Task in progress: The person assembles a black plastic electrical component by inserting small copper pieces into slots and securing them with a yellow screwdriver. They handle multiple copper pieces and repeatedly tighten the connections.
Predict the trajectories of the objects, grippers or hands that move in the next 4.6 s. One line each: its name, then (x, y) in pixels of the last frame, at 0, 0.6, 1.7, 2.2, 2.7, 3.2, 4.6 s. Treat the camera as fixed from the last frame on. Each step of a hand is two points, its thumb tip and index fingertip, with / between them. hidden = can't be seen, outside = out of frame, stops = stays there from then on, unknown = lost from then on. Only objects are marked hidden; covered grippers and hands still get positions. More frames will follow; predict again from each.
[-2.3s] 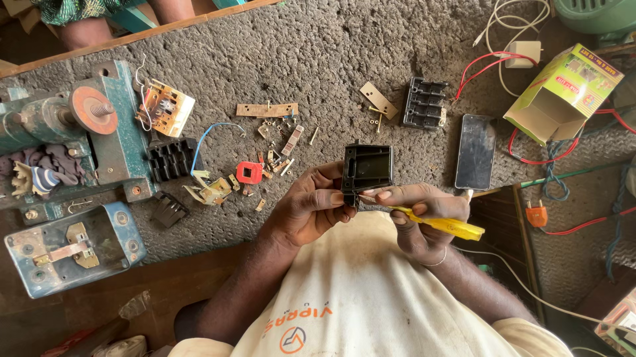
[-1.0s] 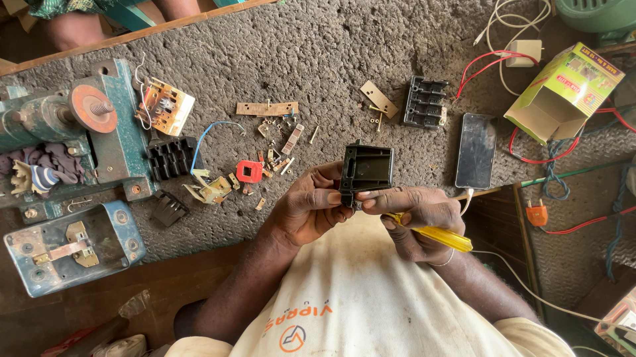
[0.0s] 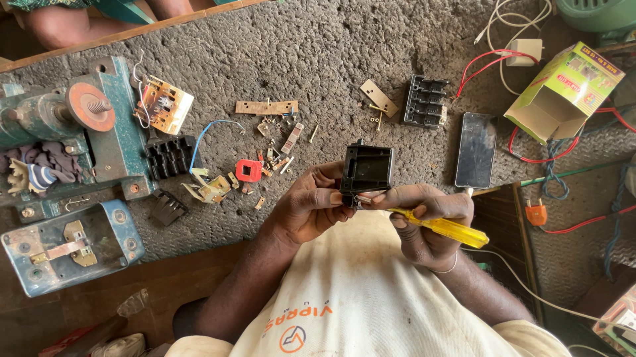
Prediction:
black plastic contact carrier: (366, 171) (359, 164) (369, 163) (374, 161) (366, 161) (360, 172) (343, 208)
yellow screwdriver: (429, 222) (386, 153) (361, 143) (361, 143) (361, 143) (361, 143) (463, 215)
left hand: (335, 196)/(360, 170) (329, 194)/(350, 161) (339, 189)/(359, 164) (344, 189)/(367, 165) (350, 190)/(366, 166) (348, 204)/(354, 160) (352, 198)/(345, 176)
right hand: (398, 215)/(419, 211) (387, 154)/(384, 143) (358, 198)/(360, 186) (370, 203)/(378, 181) (369, 204)/(371, 184) (370, 195)/(382, 179) (451, 212)/(469, 195)

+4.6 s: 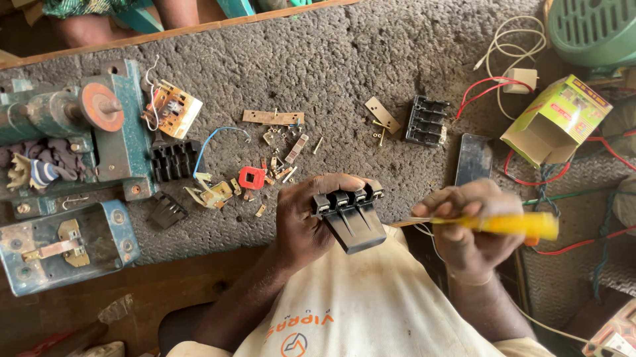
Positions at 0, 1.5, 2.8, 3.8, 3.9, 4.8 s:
black plastic contact carrier: (351, 216) (352, 227) stops
yellow screwdriver: (477, 223) (433, 268) (426, 274) (399, 277) (398, 277) (408, 273)
left hand: (360, 207)/(355, 185) (357, 213)/(355, 194) (364, 219)/(360, 197) stops
right hand: (454, 223)/(473, 208) (412, 235)/(429, 239) (394, 232)/(417, 241) (382, 234)/(396, 242) (385, 238)/(398, 245) (390, 237)/(404, 238)

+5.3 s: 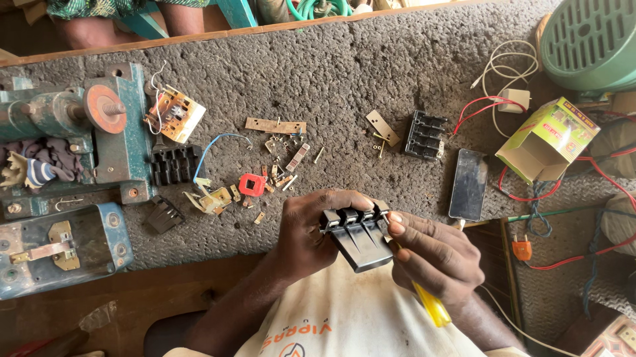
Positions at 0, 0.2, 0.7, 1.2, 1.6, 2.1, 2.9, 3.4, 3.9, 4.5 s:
yellow screwdriver: (417, 282) (423, 279) (440, 275) (457, 262) (448, 271) (431, 278) (409, 279) (429, 274) (458, 251) (443, 258)
right hand: (386, 242)/(401, 248) (391, 243)/(407, 249) (410, 244)/(431, 250) (425, 249)/(440, 246) (409, 236)/(435, 245) (397, 238)/(418, 249) (379, 240)/(398, 250) (398, 243)/(423, 249) (437, 243)/(457, 236) (421, 243)/(438, 242)

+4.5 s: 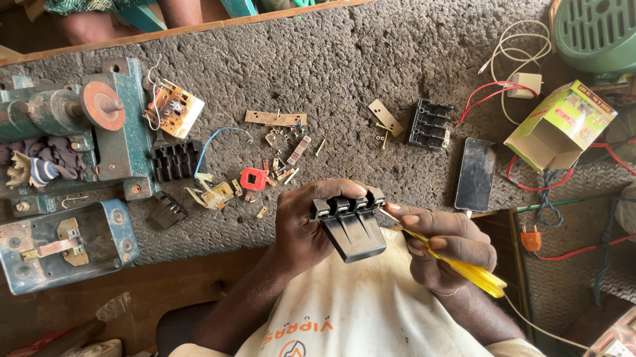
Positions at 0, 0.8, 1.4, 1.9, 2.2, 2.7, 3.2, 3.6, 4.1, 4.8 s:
yellow screwdriver: (445, 256) (443, 256) (438, 258) (425, 267) (425, 263) (437, 259) (443, 251) (444, 254) (428, 270) (439, 264)
right hand: (423, 241)/(440, 239) (416, 234)/(435, 237) (411, 232)/(423, 238) (394, 234)/(413, 243) (398, 231)/(418, 241) (410, 235)/(425, 238) (416, 235)/(430, 233) (411, 232)/(431, 232) (393, 233)/(416, 240) (410, 236)/(428, 244)

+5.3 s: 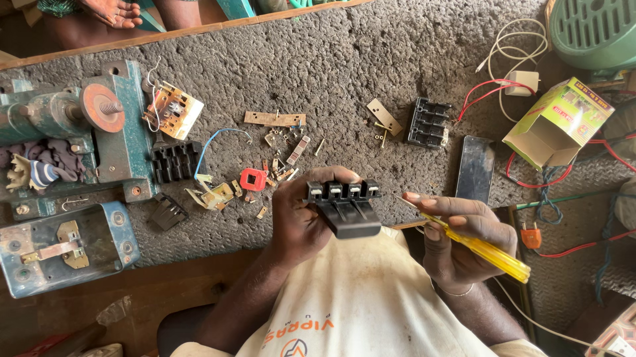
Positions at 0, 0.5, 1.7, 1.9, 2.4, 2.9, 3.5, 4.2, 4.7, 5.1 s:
black plastic contact carrier: (346, 206) (339, 185) (352, 189) stops
yellow screwdriver: (460, 237) (455, 230) (436, 251) (430, 259) (442, 244) (444, 250) (444, 255) (440, 253) stops
left hand: (350, 200)/(352, 179) (354, 205)/(348, 170) (362, 212)/(355, 177) (362, 212)/(354, 177) (364, 212)/(357, 175) (365, 212)/(360, 178) (367, 212)/(361, 177) (366, 212)/(361, 180) stops
right hand: (436, 224)/(452, 215) (427, 215)/(451, 206) (407, 221)/(430, 226) (396, 222)/(421, 229) (414, 215)/(434, 223) (416, 222)/(438, 226) (410, 221)/(437, 228) (400, 219)/(429, 224) stops

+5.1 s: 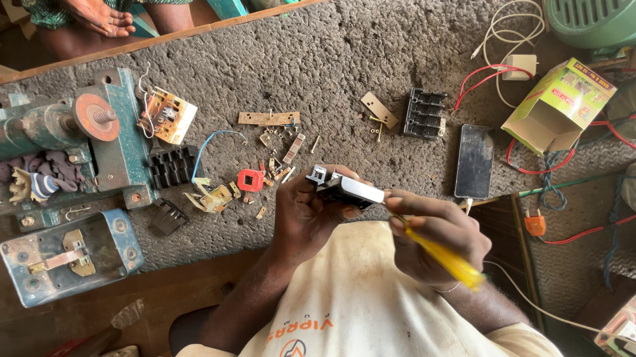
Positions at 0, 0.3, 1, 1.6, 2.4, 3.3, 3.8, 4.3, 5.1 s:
black plastic contact carrier: (347, 188) (346, 189) (349, 195) (349, 192) (346, 187) (343, 186) (340, 181) (335, 187) (349, 174)
yellow screwdriver: (431, 246) (457, 239) (436, 255) (430, 255) (434, 245) (445, 240) (459, 221) (446, 201) (414, 174)
left hand: (356, 206)/(353, 177) (359, 209)/(354, 177) (363, 213)/(357, 181) (361, 209)/(355, 177) (360, 206)/(353, 173) (358, 203)/(351, 173) (356, 204)/(348, 172) (355, 209)/(341, 176) (354, 206)/(351, 161)
right hand: (396, 217)/(425, 217) (428, 216)/(449, 210) (401, 225)/(425, 229) (392, 215)/(420, 225) (399, 215)/(424, 217) (402, 214)/(424, 216) (430, 206)/(460, 197) (414, 205)/(416, 188) (388, 176)/(374, 168)

